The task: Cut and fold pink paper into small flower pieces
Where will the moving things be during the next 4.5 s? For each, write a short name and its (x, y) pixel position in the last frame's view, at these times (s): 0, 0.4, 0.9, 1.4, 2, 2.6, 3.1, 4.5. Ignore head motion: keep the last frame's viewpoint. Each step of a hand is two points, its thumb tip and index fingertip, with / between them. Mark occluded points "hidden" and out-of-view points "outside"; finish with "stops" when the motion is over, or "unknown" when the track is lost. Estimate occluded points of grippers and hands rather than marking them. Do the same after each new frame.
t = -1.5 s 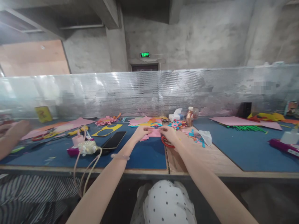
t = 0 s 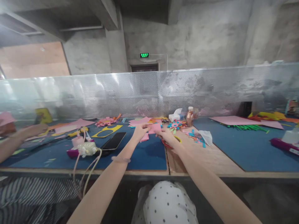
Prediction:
pink paper square: (155, 129) (154, 127) (154, 129) (153, 129) (151, 128) (165, 133) (164, 120) (168, 125)
left hand: (151, 128)/(152, 124) (152, 127)/(153, 127) (155, 133)/(153, 136) (153, 132)/(150, 137) (150, 130)/(147, 136) (145, 124)/(147, 129) (142, 126)/(140, 125) (142, 133)/(146, 131)
right hand: (154, 131)/(157, 136) (157, 130)/(158, 135) (156, 133)/(157, 137) (156, 132)/(158, 136) (163, 125)/(161, 125) (171, 123)/(168, 128) (160, 120)/(159, 120) (166, 139)/(166, 137)

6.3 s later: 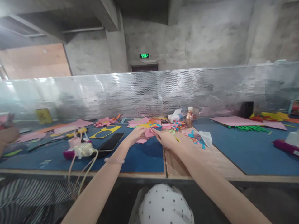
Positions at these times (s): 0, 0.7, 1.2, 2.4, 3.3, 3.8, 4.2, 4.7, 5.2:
left hand: (148, 129)/(150, 130) (151, 134)/(151, 131) stops

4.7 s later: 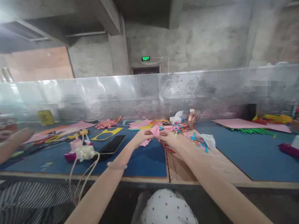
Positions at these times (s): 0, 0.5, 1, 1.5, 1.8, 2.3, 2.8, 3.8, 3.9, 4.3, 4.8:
right hand: (156, 137)/(158, 135) (156, 137)/(158, 135) (156, 137)/(158, 135) (156, 138)/(157, 137) (155, 138)/(157, 141) (155, 139)/(157, 141) stops

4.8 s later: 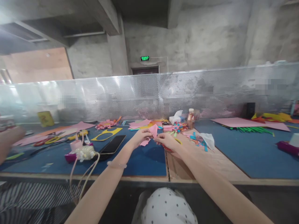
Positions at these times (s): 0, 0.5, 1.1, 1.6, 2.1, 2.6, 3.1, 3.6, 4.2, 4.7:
left hand: (153, 135)/(151, 135) (153, 134)/(150, 134) (153, 137)/(153, 138) stops
right hand: (154, 138)/(155, 142) (153, 139)/(156, 142) (154, 141)/(156, 144) (154, 141)/(156, 144) (155, 140)/(156, 143) (155, 138)/(160, 142) (155, 137)/(159, 141) (155, 138)/(160, 140) (156, 135)/(162, 139) (156, 136)/(161, 137)

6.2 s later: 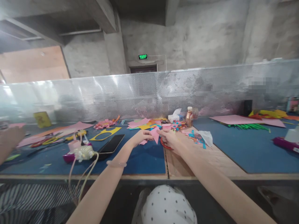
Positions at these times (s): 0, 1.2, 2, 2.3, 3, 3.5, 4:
pink paper square: (155, 134) (154, 135) (156, 133) (152, 130) (146, 126) (146, 126) (144, 125)
red and yellow scissors: (164, 143) (164, 143) (164, 143) (164, 143) (164, 143) (163, 138) (162, 129)
left hand: (154, 138)/(153, 139) (152, 137)/(149, 136) (154, 134)/(152, 135) (150, 130)/(149, 132) (146, 127)/(145, 128) (146, 127)/(145, 129) (143, 126)/(142, 127)
right hand: (157, 131)/(164, 134) (157, 135)/(162, 138) (156, 137)/(158, 140) (159, 138)/(160, 139) (166, 141)/(170, 140) (167, 141)/(168, 138) (165, 134)/(171, 128)

